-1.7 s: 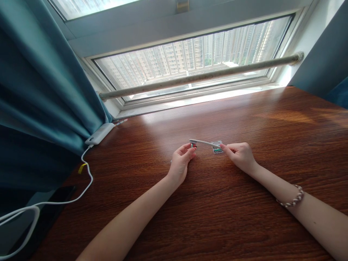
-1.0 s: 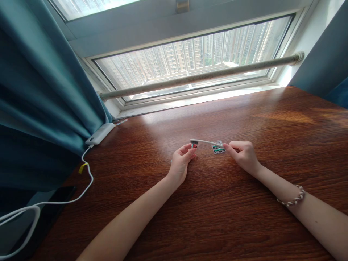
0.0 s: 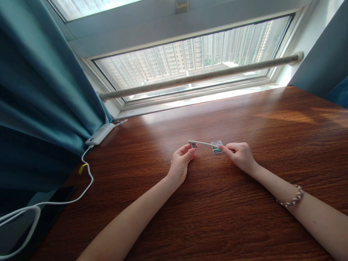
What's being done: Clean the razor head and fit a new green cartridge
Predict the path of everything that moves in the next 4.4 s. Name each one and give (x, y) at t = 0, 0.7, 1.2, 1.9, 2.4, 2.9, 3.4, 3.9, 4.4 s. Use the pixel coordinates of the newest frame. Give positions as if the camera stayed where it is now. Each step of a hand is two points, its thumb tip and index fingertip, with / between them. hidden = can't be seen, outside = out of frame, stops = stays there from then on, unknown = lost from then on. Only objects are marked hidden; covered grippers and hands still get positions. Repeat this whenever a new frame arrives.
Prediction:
left hand: (194, 150)/(194, 145) (193, 148)/(195, 144) (183, 143)/(192, 141) (183, 143)/(191, 143) (183, 143)/(192, 142) (190, 147)/(194, 144) (191, 148)/(190, 141) (187, 146)/(190, 144) (188, 145)/(191, 144)
right hand: (222, 147)/(235, 157) (224, 144)/(234, 155) (219, 151)/(227, 159) (217, 153)/(224, 160) (217, 154)/(225, 162) (217, 157)/(231, 163) (218, 155)/(229, 163) (218, 153)/(230, 163) (221, 149)/(231, 159)

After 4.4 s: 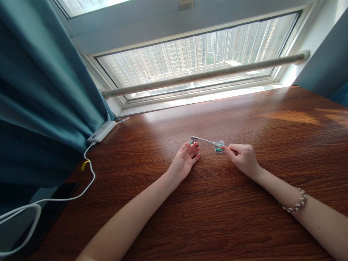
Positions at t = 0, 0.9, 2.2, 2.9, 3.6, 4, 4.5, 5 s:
white toothbrush: (209, 142) (209, 140) (219, 129) (232, 135) (230, 135) (231, 136) (234, 137) (234, 137)
green razor cartridge: (192, 141) (192, 143) (195, 148) (205, 155) (207, 158) (208, 162) stops
left hand: (189, 144)/(193, 143) (192, 146)/(193, 142) (202, 154)/(196, 145) (210, 163)/(208, 151) (213, 168)/(209, 155) (213, 170)/(210, 158) stops
right hand: (223, 149)/(233, 159) (222, 149)/(229, 156) (232, 138)/(236, 149) (240, 133)/(245, 143) (235, 139)/(240, 140) (232, 141)/(233, 139) (212, 175)/(206, 158) (213, 171)/(208, 158)

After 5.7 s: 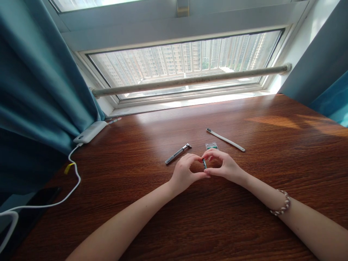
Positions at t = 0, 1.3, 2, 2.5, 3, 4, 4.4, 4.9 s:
green razor cartridge: (205, 164) (212, 150) (216, 147) (211, 151) (210, 152) (205, 150) (206, 150) (206, 146)
left hand: (209, 176)/(204, 162) (209, 150)/(209, 149) (213, 155)/(209, 142) (217, 161)/(212, 147) (217, 161)/(213, 147) (207, 149)/(211, 147) (206, 149)/(210, 147) (211, 152)/(211, 140)
right hand: (205, 171)/(203, 159) (213, 148)/(214, 146) (214, 154)/(215, 142) (210, 156)/(210, 145) (210, 156)/(207, 145) (212, 156)/(212, 138) (212, 156)/(212, 137) (212, 154)/(215, 136)

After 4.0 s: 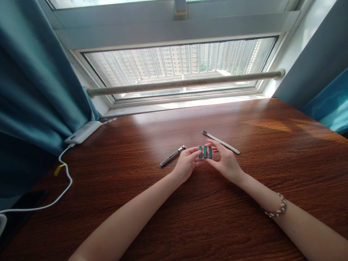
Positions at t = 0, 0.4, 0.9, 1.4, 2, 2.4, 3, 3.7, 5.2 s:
green razor cartridge: (201, 152) (201, 152) (202, 148) (202, 149) (203, 154) (202, 157) stops
left hand: (202, 151)/(206, 149) (201, 151)/(205, 150) (206, 155)/(206, 143) (208, 159)/(206, 144) (198, 146)/(207, 145) (198, 147)/(210, 147) (198, 147)/(209, 151) (200, 151)/(201, 154) (202, 152)/(201, 154)
right hand: (207, 158)/(207, 141) (207, 159)/(208, 140) (207, 157)/(210, 139) (209, 158)/(206, 146) (211, 150)/(206, 150) (208, 154)/(207, 155) (210, 151)/(209, 153) (210, 149)/(210, 150) (207, 157)/(206, 158)

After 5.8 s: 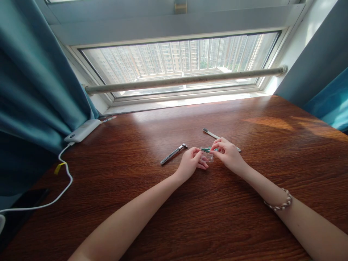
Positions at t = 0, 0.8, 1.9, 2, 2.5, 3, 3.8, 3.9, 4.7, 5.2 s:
green razor cartridge: (206, 150) (210, 150) (208, 148) (214, 144) (221, 146) (221, 145) hidden hidden hidden (224, 145)
green razor cartridge: hidden hidden hidden hidden (212, 149) (212, 149) (213, 152) (213, 153) (205, 157) (206, 158)
clear plastic cartridge tray: (207, 155) (208, 155) (209, 149) (215, 145) (222, 146) (222, 146) hidden hidden (224, 145) (224, 145)
silver and black razor handle: (173, 154) (173, 154) (173, 154) (173, 154) (173, 154) (173, 154) (173, 154) (173, 154) (193, 162) (194, 163)
left hand: (204, 152)/(203, 153) (206, 152)/(206, 154) (203, 153)/(200, 149) (204, 154)/(201, 149) (208, 159)/(207, 155) (208, 159)/(208, 156) (188, 147)/(186, 142) (184, 149)/(180, 143) (202, 155)/(199, 158) (205, 160)/(199, 160)
right hand: (211, 151)/(211, 153) (209, 153)/(214, 150) (209, 155)/(213, 139) (214, 152)/(218, 136) (223, 154)/(221, 138) (222, 153)/(221, 139) (214, 152)/(213, 152) (214, 152)/(213, 152) (208, 155)/(208, 149) (206, 156)/(205, 151)

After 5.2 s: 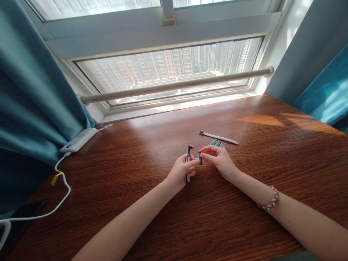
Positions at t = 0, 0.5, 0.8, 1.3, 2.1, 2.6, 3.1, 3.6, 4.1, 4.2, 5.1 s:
green razor cartridge: (200, 158) (198, 157) (198, 156) (206, 144) (203, 147) (197, 153) (196, 159) (198, 157) (204, 150) (205, 151) (200, 155)
silver and black razor handle: (188, 164) (187, 164) (186, 162) (192, 158) (194, 167) (187, 165) (188, 166) (186, 163) (191, 165) (191, 166) (188, 167)
left hand: (200, 160)/(195, 161) (198, 160)/(193, 160) (196, 156)/(193, 159) (198, 156)/(199, 159) (199, 159)/(200, 165) (192, 153)/(196, 159) (194, 154)/(192, 166) (185, 149)/(194, 160) (193, 154)/(196, 168) (194, 155)/(196, 169) (201, 162)/(200, 163)
right hand: (201, 157)/(200, 151) (199, 166)/(195, 151) (200, 163)/(197, 149) (213, 142)/(203, 146) (210, 147)/(199, 148) (203, 155)/(195, 151) (197, 166)/(194, 154) (200, 165)/(196, 152) (209, 156)/(200, 147) (209, 157)/(200, 147) (203, 163)/(202, 149)

